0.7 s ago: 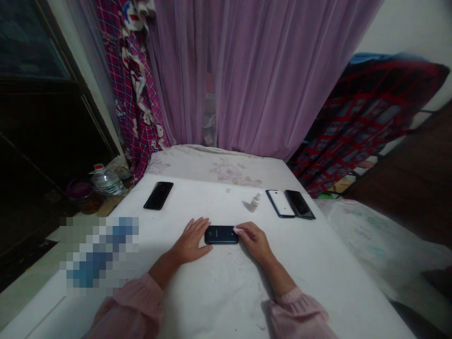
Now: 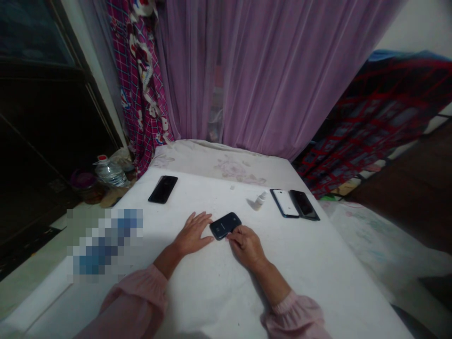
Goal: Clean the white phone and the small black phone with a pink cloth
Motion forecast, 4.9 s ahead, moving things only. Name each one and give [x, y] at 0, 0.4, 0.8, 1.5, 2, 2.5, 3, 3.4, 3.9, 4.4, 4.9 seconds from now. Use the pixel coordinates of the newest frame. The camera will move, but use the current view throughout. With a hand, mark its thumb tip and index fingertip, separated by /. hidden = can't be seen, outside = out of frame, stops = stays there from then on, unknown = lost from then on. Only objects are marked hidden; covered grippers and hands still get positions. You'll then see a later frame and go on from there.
small pink cloth: [229, 235] [239, 225] [237, 217] [236, 217] [237, 231] [234, 215] [237, 234] [234, 215] [237, 229] [236, 220] [234, 219]
left hand: [211, 238]/[214, 224] [212, 238]/[218, 230] [228, 247]/[233, 234] stops
right hand: [231, 238]/[226, 239] [240, 225]/[237, 225] [238, 217]/[234, 218] [237, 217]/[233, 217] [240, 231]/[235, 231] [236, 215]/[232, 215] [241, 234]/[235, 235] [235, 213]/[231, 214] [240, 229]/[235, 230] [236, 219]/[232, 220] [235, 219]/[231, 220]

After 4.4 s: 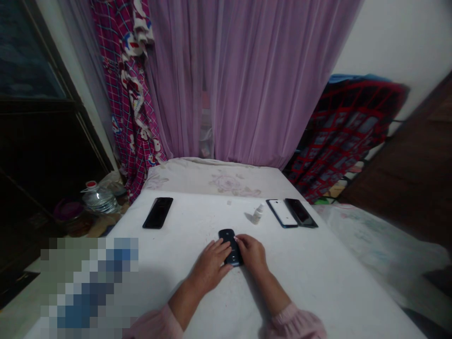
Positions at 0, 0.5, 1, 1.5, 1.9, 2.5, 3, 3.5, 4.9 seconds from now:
small black phone: [230, 247] [228, 241] stops
small pink cloth: [237, 238] [235, 237] [233, 229] [236, 240] [238, 245] [238, 251] [231, 224] [224, 219] [221, 221]
left hand: [230, 266]/[234, 250] [228, 259]/[231, 243] stops
right hand: [237, 237]/[233, 239] [236, 237]/[232, 239] [234, 229]/[230, 230] [237, 239]/[233, 241] [238, 243]/[235, 245] [241, 252]/[236, 251] [232, 223]/[229, 224] [227, 222]/[222, 222] [224, 222]/[220, 223]

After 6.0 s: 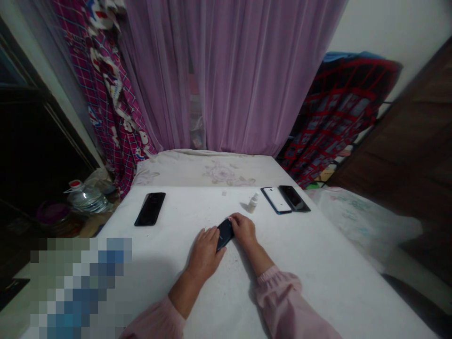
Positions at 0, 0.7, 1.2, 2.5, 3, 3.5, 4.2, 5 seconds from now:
small pink cloth: [230, 218] [230, 219] [237, 227] [216, 223] [223, 225] [234, 230] [241, 237] [219, 218]
left hand: [222, 246]/[222, 231] [220, 245]/[221, 230] [219, 246]/[221, 230] [217, 242]/[222, 234] [217, 242]/[222, 234] [218, 242]/[223, 234] [234, 251]/[224, 226] [226, 253]/[218, 229]
right hand: [231, 218]/[229, 219] [231, 218]/[228, 219] [239, 227]/[235, 228] [217, 223]/[213, 224] [224, 225]/[219, 226] [234, 231]/[230, 231] [241, 234]/[239, 238] [220, 218]/[217, 218]

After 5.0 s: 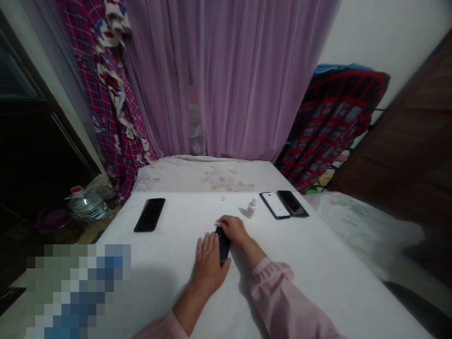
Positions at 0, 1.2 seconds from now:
left hand: [224, 259]/[217, 235] [218, 239]/[217, 243]
right hand: [219, 224]/[216, 224] [242, 232]/[237, 230]

